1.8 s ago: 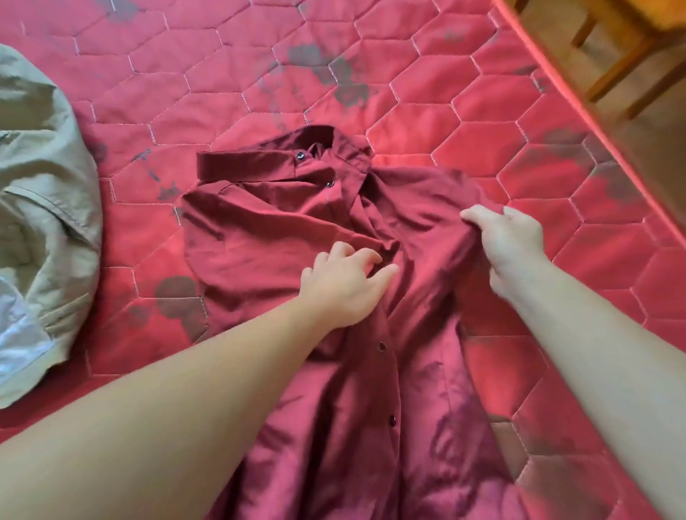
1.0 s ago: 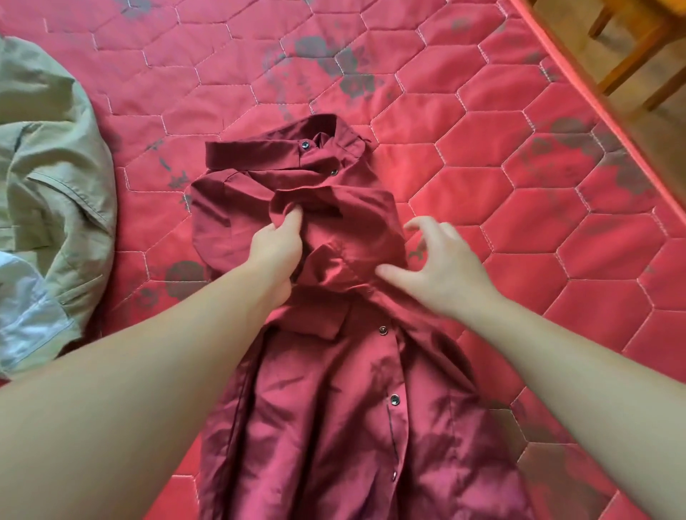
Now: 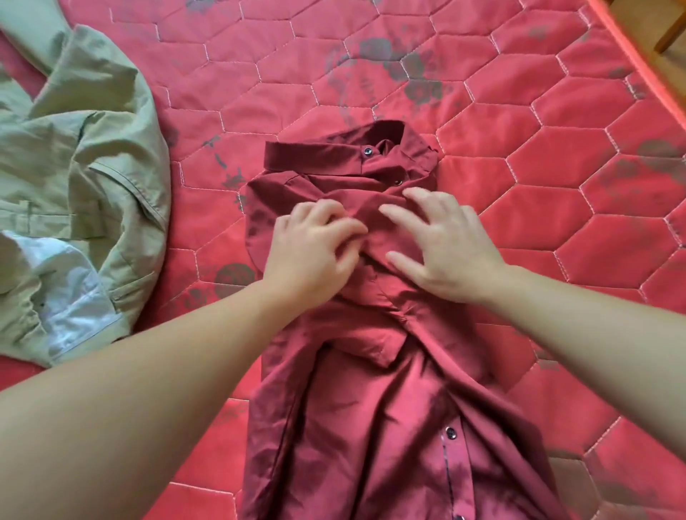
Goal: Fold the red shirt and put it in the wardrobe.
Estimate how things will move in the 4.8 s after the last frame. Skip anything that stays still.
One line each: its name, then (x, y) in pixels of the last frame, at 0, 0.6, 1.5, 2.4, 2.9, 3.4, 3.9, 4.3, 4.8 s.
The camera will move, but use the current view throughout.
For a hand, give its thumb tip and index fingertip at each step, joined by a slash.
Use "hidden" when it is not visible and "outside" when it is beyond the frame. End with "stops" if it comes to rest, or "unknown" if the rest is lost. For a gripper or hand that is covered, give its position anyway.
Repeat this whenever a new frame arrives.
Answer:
red button-up shirt: (370, 348) (382, 398) outside outside outside outside (374, 425) (376, 411) (374, 364)
left hand: (359, 241)/(366, 217) (335, 351)/(328, 298) outside outside outside outside (328, 490)/(316, 478) outside (312, 385)/(257, 389)
right hand: (389, 253)/(388, 210) (392, 317)/(406, 254) outside outside outside outside (445, 493)/(470, 418) outside/(421, 515) (416, 408)/(424, 411)

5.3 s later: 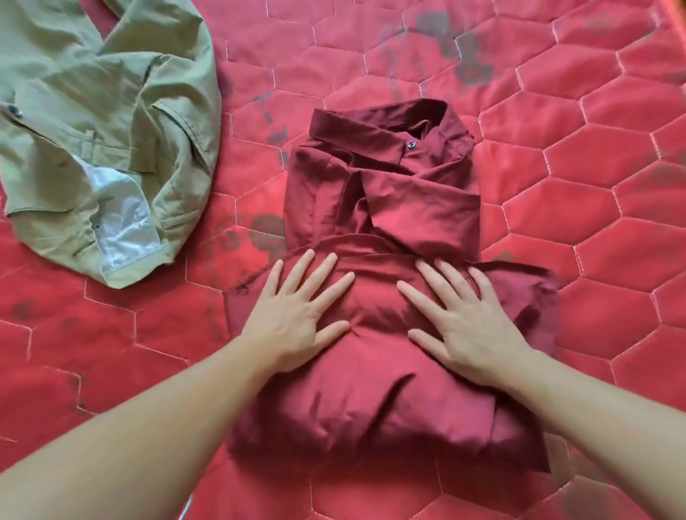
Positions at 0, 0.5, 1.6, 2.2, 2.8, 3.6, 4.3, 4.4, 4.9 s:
red button-up shirt: (386, 295) (389, 288) (388, 361) (385, 369) (390, 367) (404, 370) (398, 365) stops
left hand: (352, 322)/(355, 270) (326, 150)/(294, 115) (319, 430)/(322, 400) (329, 328)/(333, 328) (266, 324)/(254, 323) (371, 400)/(364, 321) (221, 350)/(280, 374) (218, 351)/(292, 385) (277, 385)/(267, 357)
right hand: (409, 332)/(401, 288) (427, 147)/(453, 123) (447, 447)/(454, 415) (435, 327)/(426, 330) (289, 400)/(286, 340) (364, 326)/(352, 359) (286, 350)/(285, 342) (284, 382)/(280, 348) (323, 343)/(306, 323)

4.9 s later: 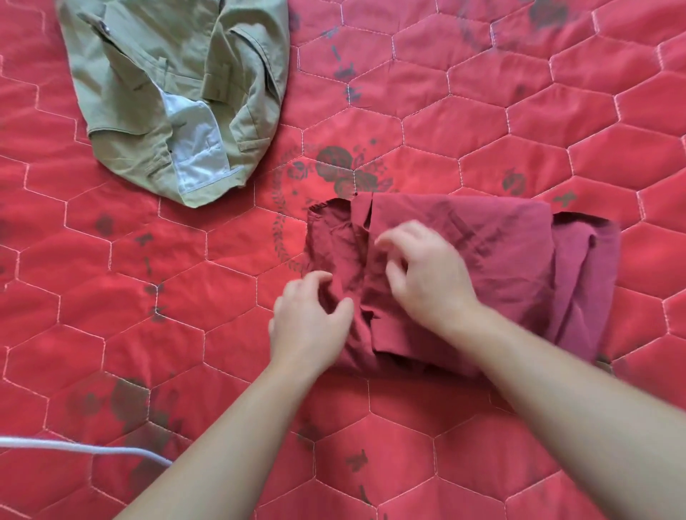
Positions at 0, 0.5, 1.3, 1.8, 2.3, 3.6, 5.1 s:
red button-up shirt: (466, 284) (442, 297) (420, 275) (431, 282) (430, 278) (415, 285) (406, 268)
left hand: (347, 297)/(336, 274) (389, 339)/(384, 369) (315, 244)/(260, 249) (327, 276)/(321, 270) (337, 248)/(346, 256) (380, 334)/(334, 339) (367, 279)/(329, 249)
right hand: (394, 260)/(378, 242) (359, 227)/(379, 218) (411, 174)/(389, 141) (432, 198)/(409, 179) (438, 189)/(434, 193) (474, 289)/(519, 295) (436, 310)/(427, 269)

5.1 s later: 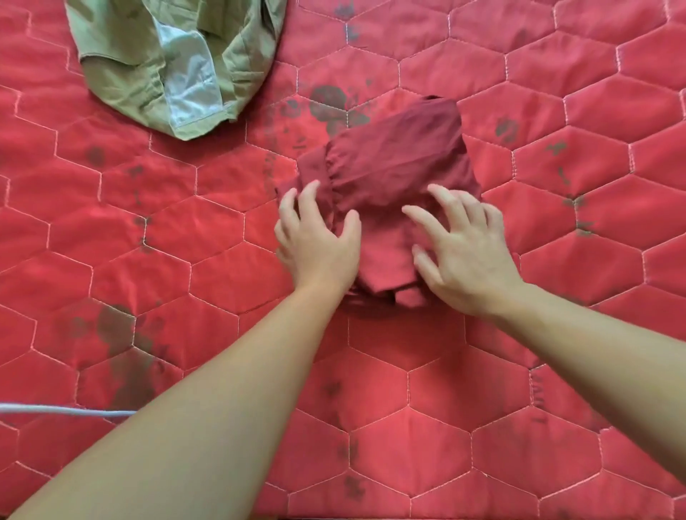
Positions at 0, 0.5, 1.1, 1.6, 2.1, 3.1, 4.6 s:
red button-up shirt: (391, 204) (396, 203) (405, 212) (446, 130) (424, 247) (428, 228) (425, 249)
left hand: (352, 212)/(316, 182) (335, 221)/(313, 238) (356, 207)/(343, 223) (373, 160)/(367, 167) (373, 248)/(346, 248) (416, 228)/(405, 189) (393, 229)/(377, 247)
right hand: (418, 246)/(413, 208) (452, 194)/(484, 177) (436, 176)/(457, 186) (516, 156)/(547, 154) (469, 246)/(514, 216) (488, 174)/(497, 177) (469, 236)/(465, 247)

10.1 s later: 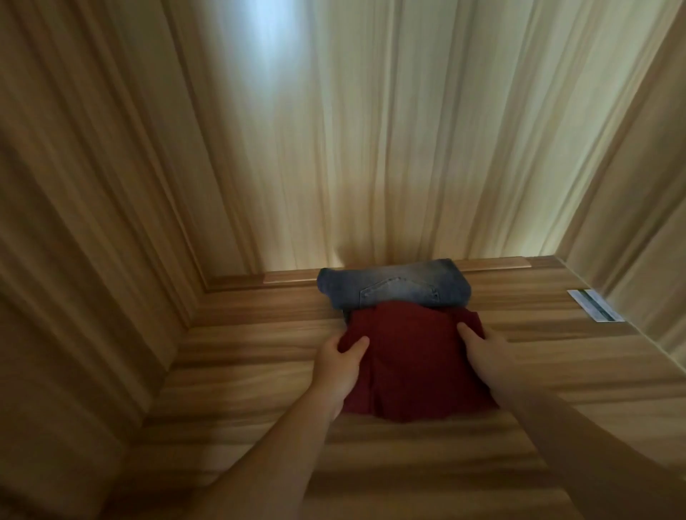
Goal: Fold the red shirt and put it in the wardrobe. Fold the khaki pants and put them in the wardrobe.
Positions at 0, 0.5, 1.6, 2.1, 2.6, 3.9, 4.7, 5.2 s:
red button-up shirt: (413, 360) (403, 366) (394, 341) (394, 341) (394, 341) hidden hidden hidden
left hand: (366, 336)/(365, 332) (399, 372)/(382, 334) (428, 434)/(412, 371) outside unknown
right hand: (459, 322)/(455, 327) (436, 362)/(444, 331) (521, 449)/(537, 399) outside unknown

